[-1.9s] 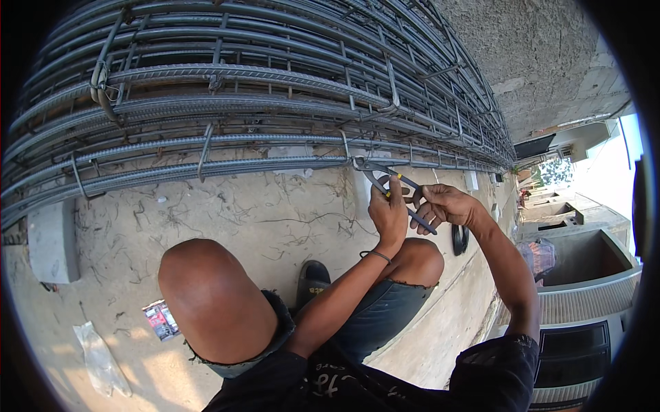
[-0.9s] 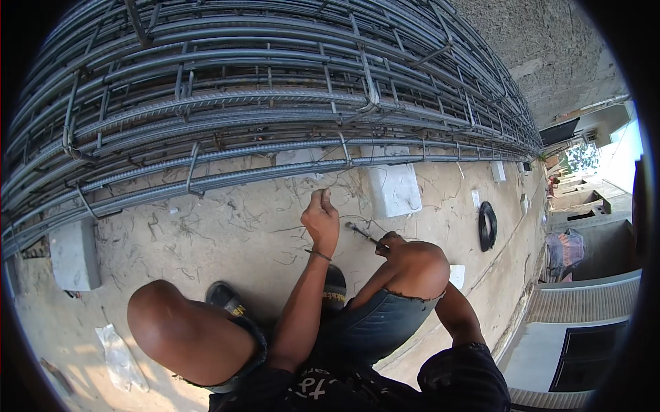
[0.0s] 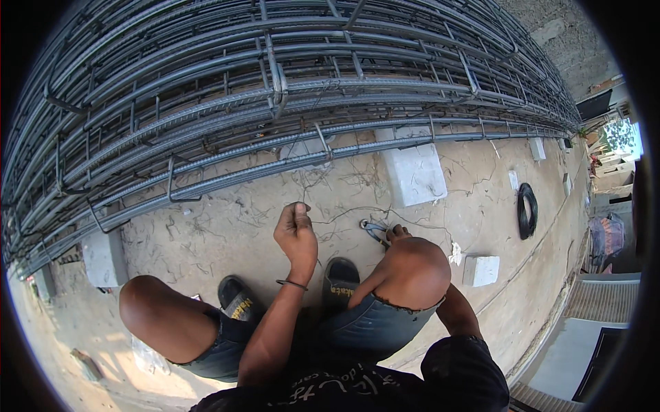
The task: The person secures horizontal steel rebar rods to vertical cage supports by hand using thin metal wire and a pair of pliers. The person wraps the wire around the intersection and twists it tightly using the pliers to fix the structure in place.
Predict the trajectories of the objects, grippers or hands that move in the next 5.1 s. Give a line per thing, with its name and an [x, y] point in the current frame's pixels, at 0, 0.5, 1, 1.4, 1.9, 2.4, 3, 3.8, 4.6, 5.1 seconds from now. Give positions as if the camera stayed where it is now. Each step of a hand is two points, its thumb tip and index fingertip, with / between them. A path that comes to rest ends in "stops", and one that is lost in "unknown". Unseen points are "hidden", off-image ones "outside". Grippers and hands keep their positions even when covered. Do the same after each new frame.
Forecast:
steel pliers with dark and yellow handles: [378, 232] [396, 207] [392, 179] [388, 174] [397, 174] [401, 169] [421, 168] [413, 227] [421, 237] [427, 244]
thin metal tie wire: [304, 194] [333, 183] [371, 186] [379, 182] [383, 183] [383, 181] [353, 193] [310, 180] [386, 222] [376, 205]
left hand: [302, 206]/[307, 210] [334, 203]/[333, 203] [380, 208]/[380, 205] [385, 201]/[384, 201] [389, 204]/[389, 203] [390, 203]/[389, 203] [354, 209]/[358, 209] [314, 192]/[324, 194] [379, 234]/[382, 240] [365, 216]/[371, 228]
right hand: [388, 248]/[388, 236] [399, 239]/[390, 226] [391, 189]/[394, 191] [393, 188]/[399, 180] [396, 188]/[420, 196] [400, 188]/[431, 200] [423, 181]/[430, 177] [417, 238]/[422, 243] [406, 231]/[396, 230] [398, 190]/[380, 182]

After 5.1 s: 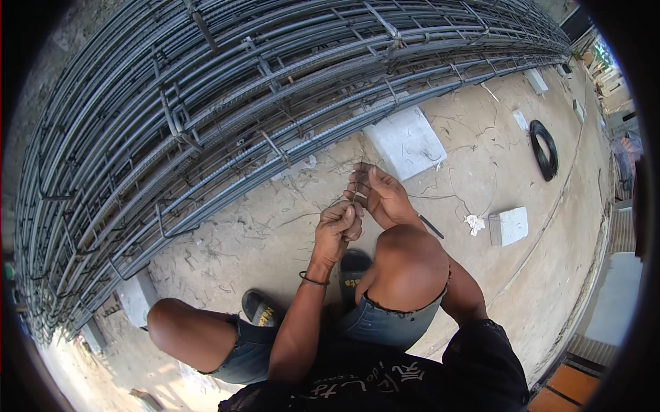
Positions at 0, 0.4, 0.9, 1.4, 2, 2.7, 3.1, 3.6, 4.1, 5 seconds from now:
thin metal tie wire: [357, 191] [359, 199] [357, 207] [342, 200] [313, 170] [311, 170] [306, 169] [299, 168] [296, 169] [300, 163]
left hand: [348, 205]/[358, 215] [352, 212]/[358, 222] [350, 221]/[353, 230] [337, 206]/[343, 217] [276, 176]/[280, 168] [273, 158]/[282, 155] [278, 175]/[282, 163] [277, 174]/[279, 164] [280, 168]/[274, 153] [275, 171]/[268, 162]
right hand: [374, 169]/[357, 166] [372, 172]/[365, 166] [360, 172]/[355, 174] [337, 186]/[331, 178] [331, 174]/[329, 174] [330, 174]/[326, 172] [323, 170]/[321, 169] [309, 165]/[309, 169] [300, 161]/[300, 170] [310, 164]/[310, 159]

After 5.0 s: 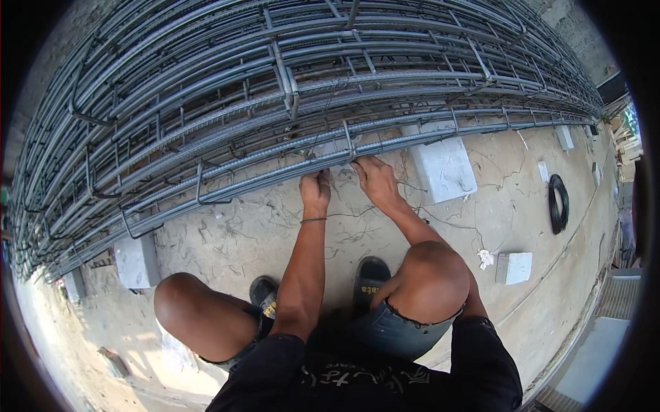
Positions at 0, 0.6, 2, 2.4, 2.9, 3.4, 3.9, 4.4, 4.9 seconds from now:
thin metal tie wire: [345, 163] [347, 163] [366, 183] [369, 191] [359, 185] [361, 180] [360, 169] [356, 176] [353, 165]
left hand: [316, 163]/[311, 153] [318, 167]/[311, 156] [338, 167]/[343, 163] [331, 167]/[336, 161] [330, 163]/[333, 153] [315, 178]/[318, 174] [323, 178]/[324, 176] [315, 173]/[314, 164] [306, 175]/[309, 168]
right hand: [358, 166]/[359, 161] [363, 167]/[363, 163] [384, 190]/[384, 190] [390, 199]/[386, 205] [374, 191]/[370, 197] [376, 195]/[376, 193] [373, 186]/[372, 175] [367, 191]/[366, 186] [357, 184]/[358, 171]

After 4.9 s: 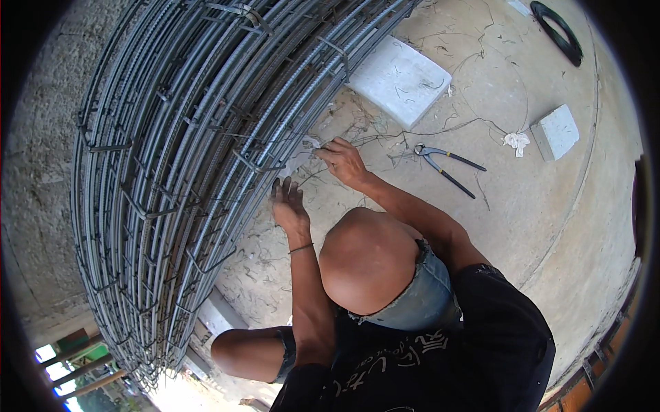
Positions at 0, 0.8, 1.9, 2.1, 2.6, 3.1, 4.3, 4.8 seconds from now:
thin metal tie wire: [307, 150] [304, 144] [306, 144] [305, 153] [303, 156] [303, 155] [302, 162] [306, 173]
left hand: [279, 188]/[279, 179] [257, 188]/[260, 162] [253, 179]/[261, 180] [260, 180]/[263, 179] [262, 184]/[264, 177] [258, 178]/[262, 178] [293, 174]/[295, 170] [302, 174]/[303, 171]
right hand: [325, 162]/[315, 153] [316, 154]/[302, 146] [323, 151]/[310, 146] [319, 156]/[310, 149] [311, 152]/[311, 152] [317, 145]/[312, 143] [306, 155]/[301, 152] [317, 178]/[312, 174]

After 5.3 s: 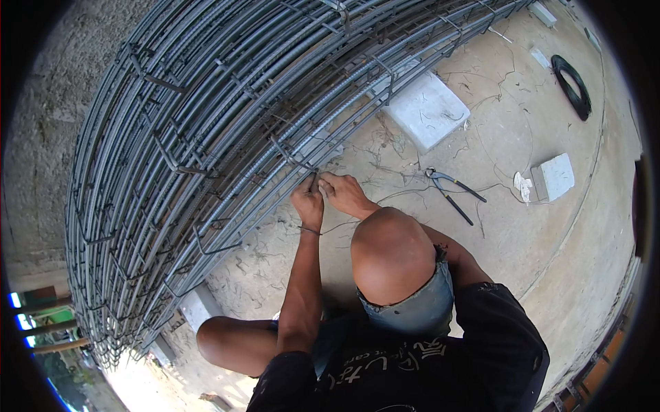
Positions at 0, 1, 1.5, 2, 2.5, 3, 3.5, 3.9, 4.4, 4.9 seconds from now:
steel pliers with dark and yellow handles: [449, 188] [449, 188] [449, 188] [449, 188] [447, 187] [447, 192] [428, 220] [403, 172] [360, 185] [348, 183]
thin metal tie wire: [319, 177] [318, 168] [316, 169] [320, 166] [337, 185] [341, 180] [347, 173] [331, 166] [327, 166] [316, 162]
left hand: [313, 181]/[314, 172] [315, 168]/[316, 169] [317, 173]/[316, 172] [312, 166]/[312, 162] [313, 163]/[316, 162] [322, 163]/[316, 164] [320, 166]/[315, 163] [317, 172]/[303, 174] [341, 172]/[338, 173] [318, 167]/[313, 160]
right hand: [324, 183]/[324, 182] [321, 169]/[320, 169] [325, 169]/[320, 167] [326, 170]/[328, 166] [441, 190]/[445, 177] [456, 210]/[456, 201] [450, 240]/[445, 230] [432, 217]/[428, 206] [377, 207]/[368, 197] [368, 190]/[356, 187]

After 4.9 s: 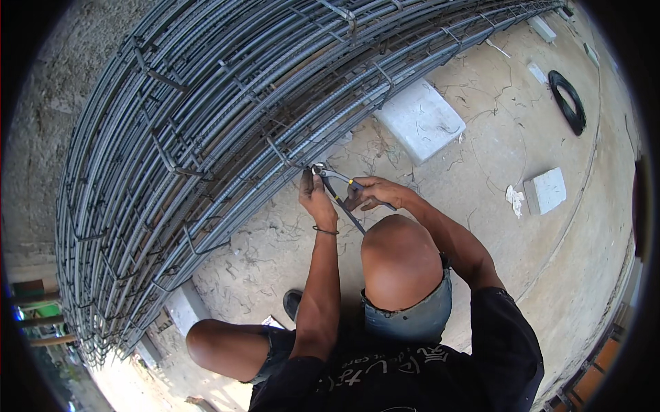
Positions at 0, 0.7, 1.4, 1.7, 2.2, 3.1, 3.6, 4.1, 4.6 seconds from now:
steel pliers with dark and yellow handles: [343, 191] [339, 190] [342, 182] [337, 174] [351, 181] [351, 171] [351, 170] [349, 162] [349, 180]
left hand: [314, 173]/[309, 166] [312, 174]/[308, 167] [315, 171]/[316, 164] [332, 155]/[332, 159] [333, 154]/[333, 165] [335, 149]/[340, 156] [333, 151]/[337, 164] [333, 146]/[337, 157] [330, 163]/[332, 172]
right hand: [363, 198]/[351, 195] [355, 195]/[347, 196] [347, 196]/[355, 198] [349, 191]/[353, 178] [372, 204]/[367, 176] [369, 176]/[368, 163] [379, 178]/[376, 160] [381, 166]/[375, 150] [360, 202]/[372, 205]

